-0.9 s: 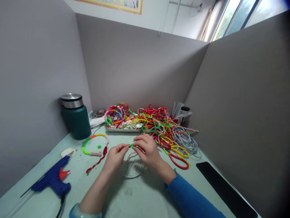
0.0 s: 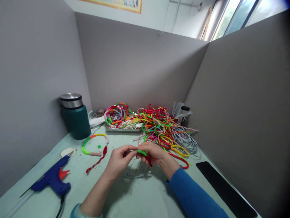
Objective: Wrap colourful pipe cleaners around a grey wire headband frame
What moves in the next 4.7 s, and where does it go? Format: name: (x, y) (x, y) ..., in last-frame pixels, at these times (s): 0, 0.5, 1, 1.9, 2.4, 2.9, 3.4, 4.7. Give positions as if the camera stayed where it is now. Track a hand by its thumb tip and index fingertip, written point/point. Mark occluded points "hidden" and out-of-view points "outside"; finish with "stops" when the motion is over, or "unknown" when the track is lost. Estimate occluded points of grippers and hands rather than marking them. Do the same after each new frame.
grey wire headband frame: (135, 153) (127, 147) (127, 149) (135, 153) (135, 152) (132, 151) stops
green pipe cleaner: (141, 152) (131, 143) (132, 144) (142, 153) (141, 152) (138, 151) stops
left hand: (137, 151)/(139, 150) (129, 143)/(128, 146) (130, 144)/(128, 151) (137, 152)/(137, 153) (136, 151)/(137, 148) (134, 148)/(133, 151) (135, 152)/(134, 152) (132, 151)/(134, 152)
right hand: (136, 148)/(136, 153) (135, 147)/(134, 146) (134, 148)/(134, 149) (137, 148)/(140, 149) (135, 146)/(137, 150) (134, 147)/(137, 151) (135, 147)/(137, 150) (136, 150)/(139, 149)

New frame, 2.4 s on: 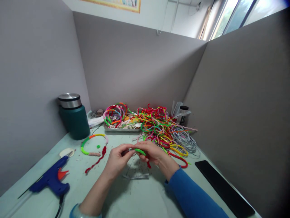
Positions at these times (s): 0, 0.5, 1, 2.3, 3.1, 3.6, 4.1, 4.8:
grey wire headband frame: (134, 152) (131, 151) (130, 152) (130, 152) (131, 151) (129, 154) (129, 152) (127, 153)
green pipe cleaner: (140, 151) (137, 150) (135, 150) (135, 151) (135, 150) (132, 152) (135, 152) (131, 153)
left hand: (135, 151)/(136, 148) (133, 148)/(132, 151) (134, 152)/(133, 151) (131, 151)/(133, 151) (134, 150)/(134, 152) (131, 151)/(130, 155) (132, 147)/(130, 154) (129, 150)/(127, 154)
right hand: (134, 145)/(136, 150) (133, 147)/(136, 150) (133, 147)/(136, 149) (135, 150)/(138, 149) (134, 149)/(138, 149) (133, 151)/(135, 152) (133, 148)/(137, 149) (131, 148)/(133, 155)

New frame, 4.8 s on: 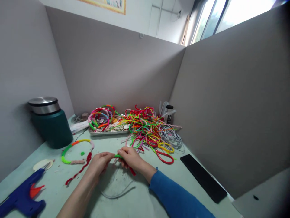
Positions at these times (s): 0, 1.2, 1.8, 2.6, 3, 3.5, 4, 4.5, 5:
grey wire headband frame: (113, 157) (117, 164) (116, 160) (116, 154) (110, 152) (105, 150) (94, 147) (108, 149) (114, 154)
green pipe cleaner: (118, 156) (125, 165) (121, 158) (125, 152) (122, 147) (115, 146) (103, 141) (115, 147) (119, 154)
bright pink pipe cleaner: hidden (124, 155) (114, 149) (120, 143) (127, 143) (125, 146) (113, 141) (108, 140) (108, 140)
left hand: (115, 154)/(113, 158) (122, 159)/(119, 165) (118, 157)/(119, 162) (115, 148)/(112, 158) (111, 147)/(106, 158) (107, 147)/(104, 154) (96, 142)/(98, 149) (111, 148)/(110, 153) (118, 152)/(117, 159)
right hand: (118, 152)/(119, 158) (128, 153)/(129, 153) (122, 157)/(122, 157) (123, 152)/(122, 153) (125, 150)/(126, 149) (127, 149)/(129, 149) (130, 145)/(130, 147) (146, 136)/(145, 137) (148, 137)/(148, 137)

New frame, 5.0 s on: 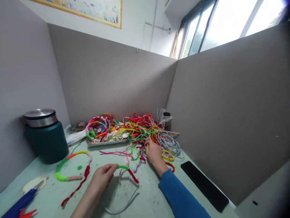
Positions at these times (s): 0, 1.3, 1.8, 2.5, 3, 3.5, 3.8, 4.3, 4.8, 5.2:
grey wire headband frame: (116, 167) (112, 173) (113, 171) (111, 175) (110, 217) (98, 205) stops
green pipe cleaner: (123, 167) (123, 171) (121, 170) hidden hidden (122, 174) stops
orange pipe cleaner: hidden hidden (123, 144) (117, 153) (122, 151) (120, 156) (126, 159) (133, 167) (135, 173) (141, 175)
left hand: (120, 164)/(118, 171) (117, 160)/(117, 173) (117, 161)/(118, 168) (118, 163)/(116, 168) (121, 170)/(121, 175) (114, 160)/(113, 166) (124, 169)/(119, 175) (131, 184)/(125, 188) (133, 198)/(129, 203) (132, 197)/(125, 206)
right hand: (148, 145)/(148, 145) (135, 145)/(132, 141) (125, 158)/(121, 155) (120, 165)/(115, 167) (118, 161)/(117, 166) (115, 166)/(116, 174) (126, 149)/(124, 156) (136, 145)/(135, 146) (135, 144)/(131, 145) (131, 147)/(127, 151)

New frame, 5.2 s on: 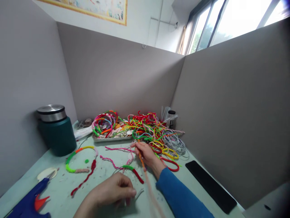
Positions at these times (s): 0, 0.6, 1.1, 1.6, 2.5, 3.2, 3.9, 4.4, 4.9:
orange pipe cleaner: (145, 171) (159, 188) (158, 195) (129, 187) (143, 173) (131, 142) (137, 158) (140, 150) (139, 149)
left hand: (137, 191)/(130, 200) (124, 158)/(123, 161) (123, 160)/(120, 164) (116, 153)/(114, 155) (113, 151)/(115, 156) (126, 161)/(126, 166) (132, 180)/(131, 187) (126, 171)/(124, 177) (118, 165)/(120, 166)
right hand: (136, 143)/(132, 147) (122, 165)/(119, 172) (120, 168)/(121, 173) (118, 166)/(117, 169) (123, 158)/(117, 162) (127, 149)/(126, 153) (137, 141)/(137, 146) (151, 135)/(149, 134) (156, 133)/(153, 134)

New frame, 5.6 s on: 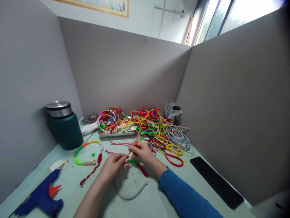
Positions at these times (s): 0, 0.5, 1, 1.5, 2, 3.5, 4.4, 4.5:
grey wire headband frame: (114, 182) (114, 182) (114, 182) (114, 182) (125, 159) (127, 160) stops
orange pipe cleaner: (138, 133) (134, 134) (131, 134) (133, 136) (131, 136) (130, 136) (125, 137) (125, 137)
left hand: (130, 155)/(129, 162) (126, 151)/(129, 158) (129, 155)/(129, 159) (126, 155)/(125, 158) (123, 159)/(125, 161) (130, 158)/(130, 162) stops

